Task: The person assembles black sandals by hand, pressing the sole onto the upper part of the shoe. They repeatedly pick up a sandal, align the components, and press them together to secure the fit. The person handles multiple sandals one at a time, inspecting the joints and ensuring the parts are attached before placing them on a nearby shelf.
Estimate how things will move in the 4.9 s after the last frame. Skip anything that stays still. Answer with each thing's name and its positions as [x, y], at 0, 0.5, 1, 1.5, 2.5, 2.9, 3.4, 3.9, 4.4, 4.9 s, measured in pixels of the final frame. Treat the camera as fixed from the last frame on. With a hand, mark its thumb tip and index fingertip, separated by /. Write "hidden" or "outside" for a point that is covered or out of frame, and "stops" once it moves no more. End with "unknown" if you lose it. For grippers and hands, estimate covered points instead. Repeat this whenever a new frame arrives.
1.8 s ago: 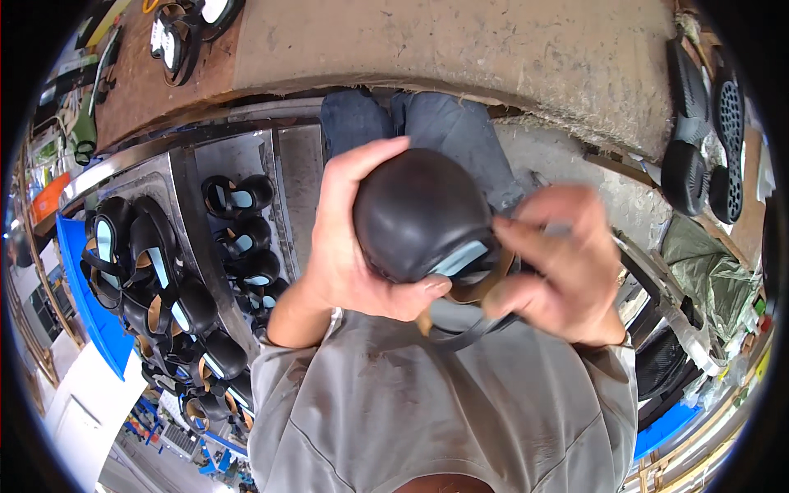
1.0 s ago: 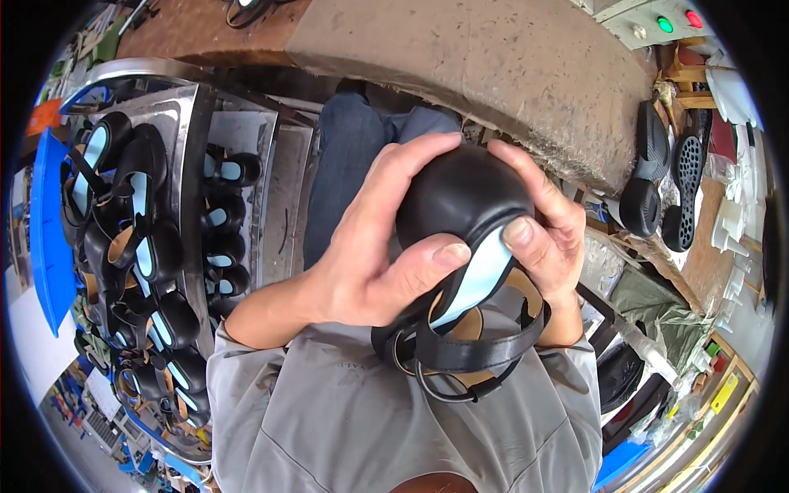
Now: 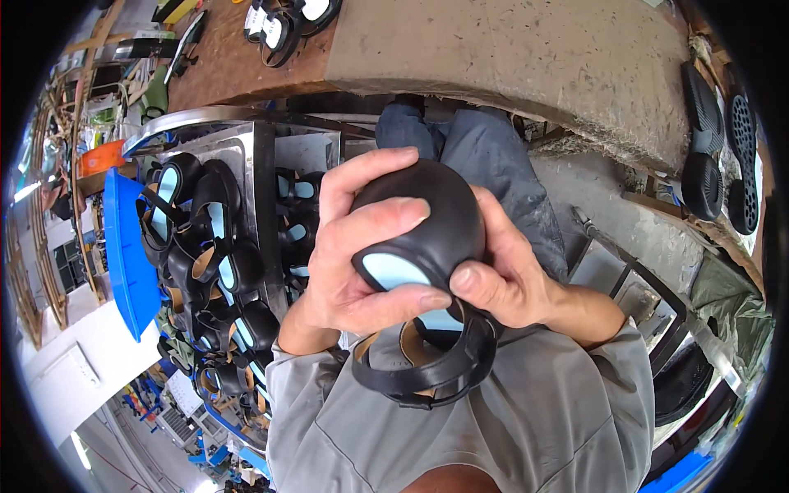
black platform sandal with round heel: [419, 265] [475, 259] [519, 287] [510, 292] [393, 314] [406, 318] [411, 303] [418, 303] [427, 296] [481, 298]
left hand: [443, 303]/[414, 203] [463, 252]/[440, 127] [483, 346]/[487, 297] [485, 337]/[472, 317] [388, 328]/[409, 294] [402, 332]/[419, 294] [401, 346]/[421, 295] [437, 355]/[441, 293] [437, 318]/[445, 295] [456, 307]/[471, 276]
right hand: [456, 278]/[432, 183] [472, 235]/[466, 113] [600, 232]/[542, 120] [582, 274]/[553, 120] [441, 346]/[392, 266] [399, 369]/[381, 290] [426, 372]/[393, 298] [430, 369]/[394, 291] [436, 318]/[402, 264] [529, 253]/[458, 132]

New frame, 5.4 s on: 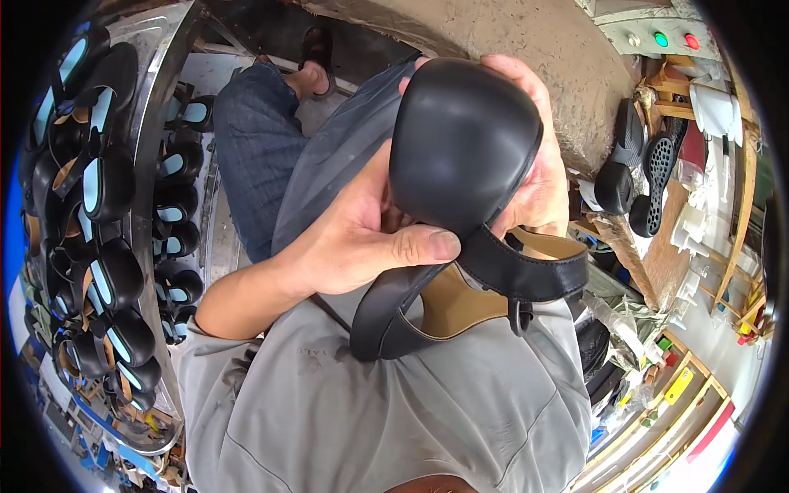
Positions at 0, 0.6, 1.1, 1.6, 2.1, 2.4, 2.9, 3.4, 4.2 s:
black platform sandal with round heel: [456, 222] [498, 223] [463, 223] [331, 220] [368, 225] [388, 199] [391, 195] [411, 189] [408, 195]
left hand: [458, 247]/[456, 143] [505, 233]/[483, 138] [469, 214]/[463, 165] [281, 66]/[291, 20] [371, 82]/[382, 35] [406, 183]/[370, 0] [397, 232]/[380, 9] [383, 137]/[373, 4] [428, 236]/[388, 196]
right hand: [498, 244]/[481, 56] [575, 176]/[519, 52] [470, 201]/[506, 85] [465, 256]/[405, 211] [414, 235]/[367, 240] [432, 237]/[376, 187] [416, 233]/[395, 234] [474, 177]/[399, 142] [463, 206]/[461, 131]

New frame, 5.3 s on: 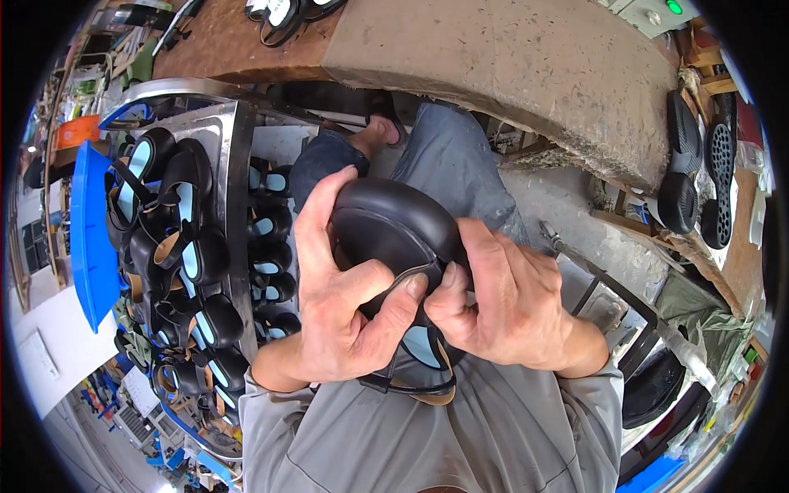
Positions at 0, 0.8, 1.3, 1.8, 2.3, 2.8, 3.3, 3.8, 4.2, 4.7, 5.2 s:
black platform sandal with round heel: [401, 277] [406, 279] [419, 300] [421, 296] [423, 285] [434, 304] [483, 297] [477, 317] [466, 305] [454, 302] [468, 306]
left hand: [411, 284]/[394, 280] [428, 271]/[396, 168] [427, 319]/[403, 184] [415, 280]/[416, 169] [421, 272]/[414, 177] [443, 305]/[428, 192] [450, 221]/[470, 122] [434, 248]/[514, 215] [419, 242]/[486, 206] [419, 197]/[492, 172] [423, 247]/[486, 196]
right hand: [456, 265]/[471, 219] [449, 283]/[461, 230] [458, 305]/[433, 261] [471, 250]/[458, 278] [467, 272]/[423, 239] [481, 242]/[433, 261] [514, 230]/[486, 114] [486, 278]/[472, 197] [455, 276]/[447, 152] [434, 290]/[423, 109] [469, 277]/[448, 185]

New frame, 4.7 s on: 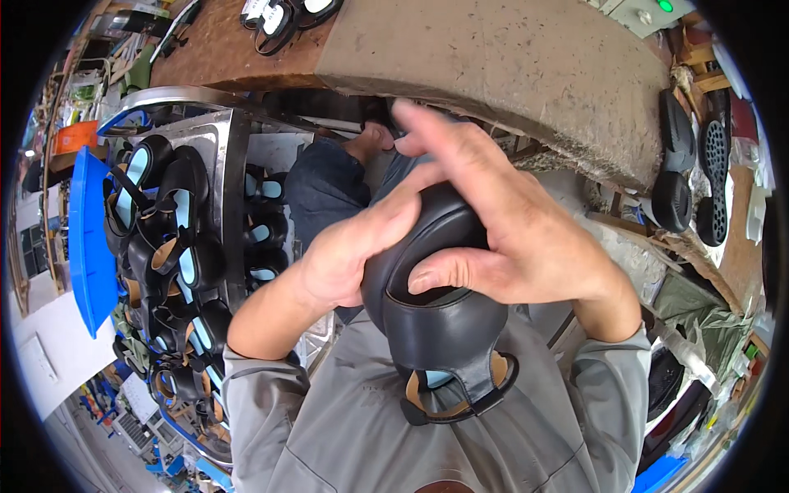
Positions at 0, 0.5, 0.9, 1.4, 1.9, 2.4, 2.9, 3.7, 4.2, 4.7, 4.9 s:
black platform sandal with round heel: [441, 302] [457, 307] [468, 318] [460, 314] [451, 300] [407, 302] [413, 291] [363, 212] [442, 212] [459, 263] [456, 307]
left hand: [403, 199]/[480, 175] [410, 249]/[474, 198] [415, 280]/[480, 214] [430, 342]/[463, 251] [434, 311]/[435, 247] [409, 290]/[424, 238] [408, 266]/[434, 225] [311, 190]/[388, 179] [384, 357]/[317, 202] [415, 404]/[385, 352] [431, 421]/[406, 386]
right hand: [423, 291]/[408, 114] [458, 278]/[434, 188] [484, 279]/[463, 180] [480, 257]/[450, 184] [452, 234]/[429, 153] [488, 347]/[429, 265] [452, 337]/[443, 235] [452, 368]/[484, 224] [549, 176]/[487, 136] [488, 150]/[435, 139] [473, 186]/[418, 165]

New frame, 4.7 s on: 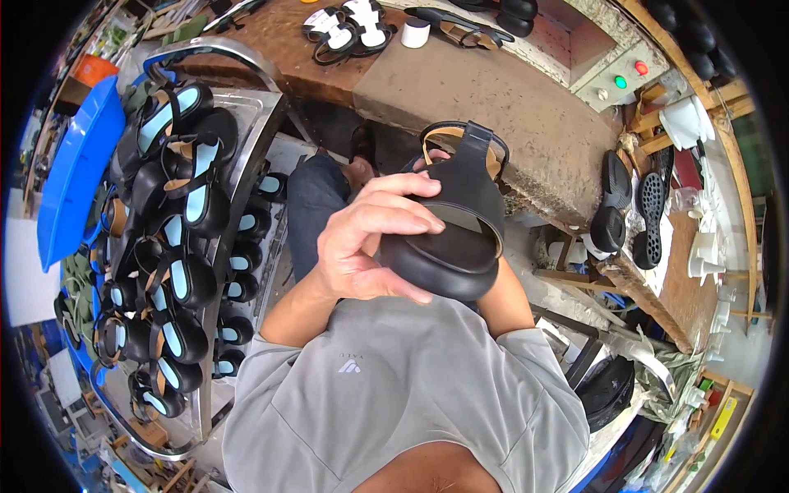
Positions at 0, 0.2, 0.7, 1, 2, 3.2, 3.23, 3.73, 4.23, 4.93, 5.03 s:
black platform sandal with round heel: [450, 222] [455, 234] [472, 258] [419, 169] [425, 291] [402, 98] [395, 94] outside [250, 26] stops
black sandal upper with blue insole: [234, 15] [234, 15] [234, 15] [234, 15] [234, 15] [234, 15] [234, 15] [234, 15] [253, 2] outside outside
left hand: [422, 309]/[423, 224] [435, 327]/[435, 252] [472, 368]/[475, 311] [297, 219]/[339, 143] [440, 292]/[441, 239] [401, 203]/[340, 139] [394, 196]/[340, 137] outside [215, 38]/[214, 38] outside outside
right hand: [470, 167]/[433, 155] [464, 173]/[428, 159] [512, 233]/[482, 196] [514, 196]/[510, 163] [448, 296]/[461, 260] [452, 169]/[403, 126] [444, 160]/[398, 122] [415, 103]/[418, 98] [420, 119]/[421, 113] [423, 122]/[425, 115] [413, 99]/[411, 94]

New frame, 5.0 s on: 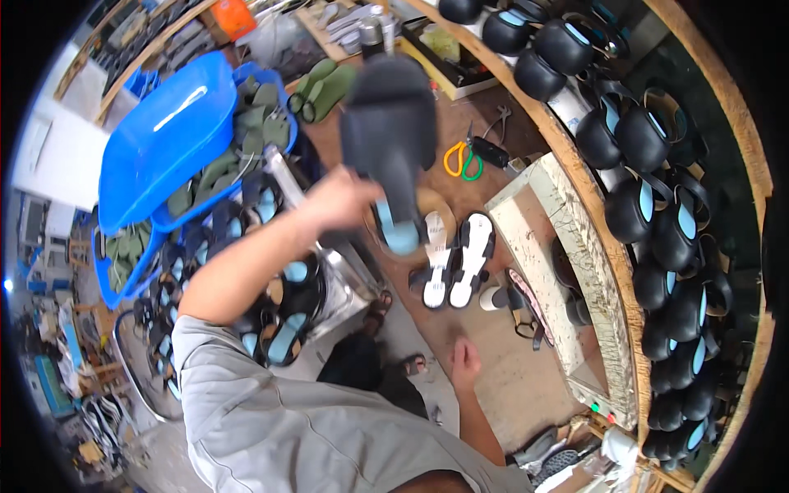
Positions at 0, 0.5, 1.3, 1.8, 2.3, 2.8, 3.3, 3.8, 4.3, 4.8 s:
black sandal upper with blue insole: [392, 148] [380, 383] [371, 367] [379, 373] [471, 374] [489, 421] [559, 408] [525, 309] [533, 309] [533, 309]
black sandal upper with blue insole: [528, 308] [528, 308] [528, 308] [528, 308] [528, 308] [531, 290] [497, 354] [413, 384] stops
black platform sole with round heel: [567, 281] [567, 281] [567, 281] [567, 281] [567, 281] [567, 281] [567, 281] [567, 281] [567, 281] [584, 297]
stool with black cushion: hidden [326, 424] [357, 412] [345, 409] hidden hidden hidden hidden hidden hidden
left hand: [385, 205]/[403, 192] [381, 406]/[387, 395] [352, 418]/[369, 417] [345, 405]/[349, 413] [406, 347]/[411, 336] [504, 260]/[514, 252] [489, 353]/[491, 340] [418, 359]/[425, 357] [421, 359]/[427, 353] [413, 358]/[423, 351]
right hand: [453, 349]/[456, 341] [423, 408]/[425, 408] [415, 388]/[418, 387] [411, 384]/[413, 372] [465, 379]/[474, 375] [482, 421]/[488, 416] [546, 412]/[553, 408] [554, 327]/[558, 312] [585, 329]/[606, 320] [580, 326]/[609, 317]

